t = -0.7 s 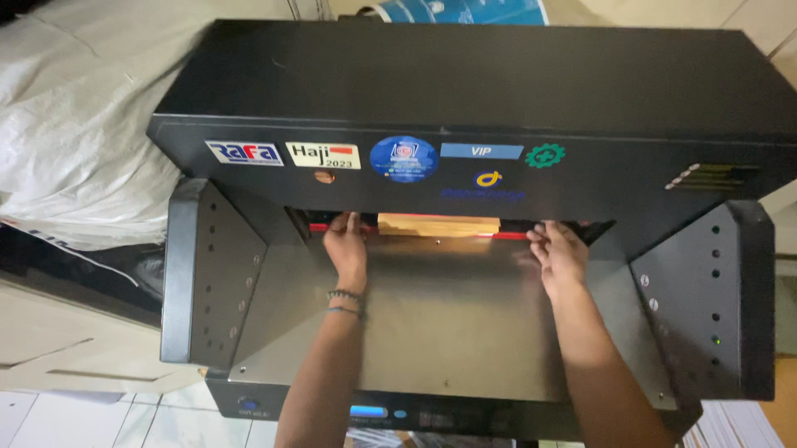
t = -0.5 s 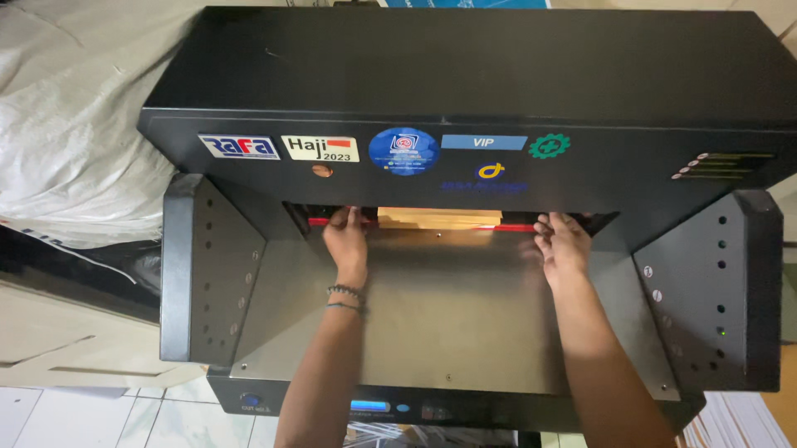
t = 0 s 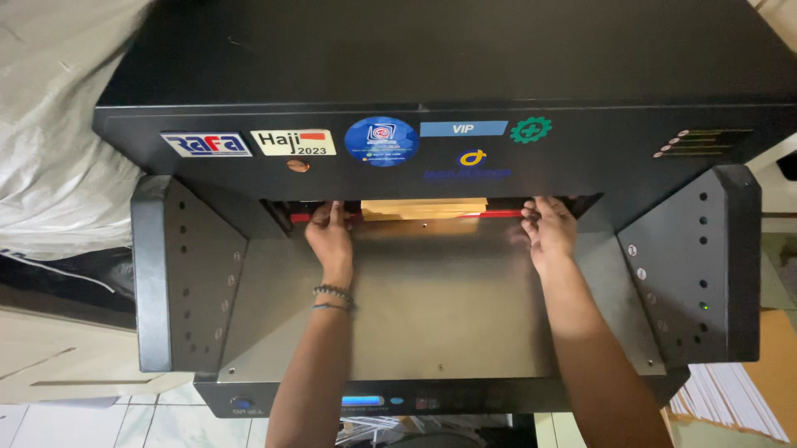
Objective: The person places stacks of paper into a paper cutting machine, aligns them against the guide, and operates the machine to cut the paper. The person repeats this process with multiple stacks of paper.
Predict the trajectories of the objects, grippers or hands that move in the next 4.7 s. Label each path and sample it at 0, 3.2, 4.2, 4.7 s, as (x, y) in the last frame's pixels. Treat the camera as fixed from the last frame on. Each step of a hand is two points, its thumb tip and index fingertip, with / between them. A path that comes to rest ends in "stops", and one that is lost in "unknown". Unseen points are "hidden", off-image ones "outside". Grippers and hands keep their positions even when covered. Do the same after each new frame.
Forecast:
left hand: (340, 210)/(346, 213) (240, 417)/(222, 398) stops
right hand: (538, 199)/(540, 205) (641, 411)/(673, 375) (639, 410)/(665, 374) (640, 411)/(665, 374)

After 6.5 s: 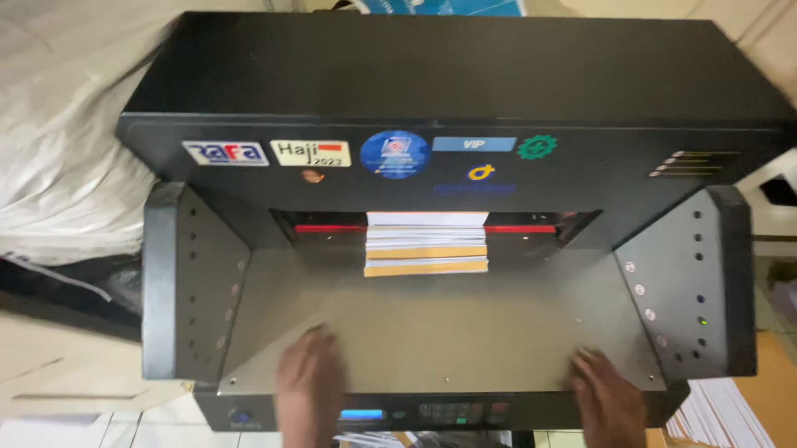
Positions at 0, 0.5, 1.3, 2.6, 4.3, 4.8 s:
long brown cardboard strip: hidden hidden hidden (432, 231) (436, 253) (679, 151)
left hand: (324, 367)/(329, 355) (386, 354)/(366, 320) (386, 354)/(365, 321) unknown
right hand: (582, 392)/(578, 367) (511, 379)/(519, 337) (520, 368)/(518, 342) (503, 279)/(492, 272) (591, 279)/(578, 272) (732, 269)/(727, 246)

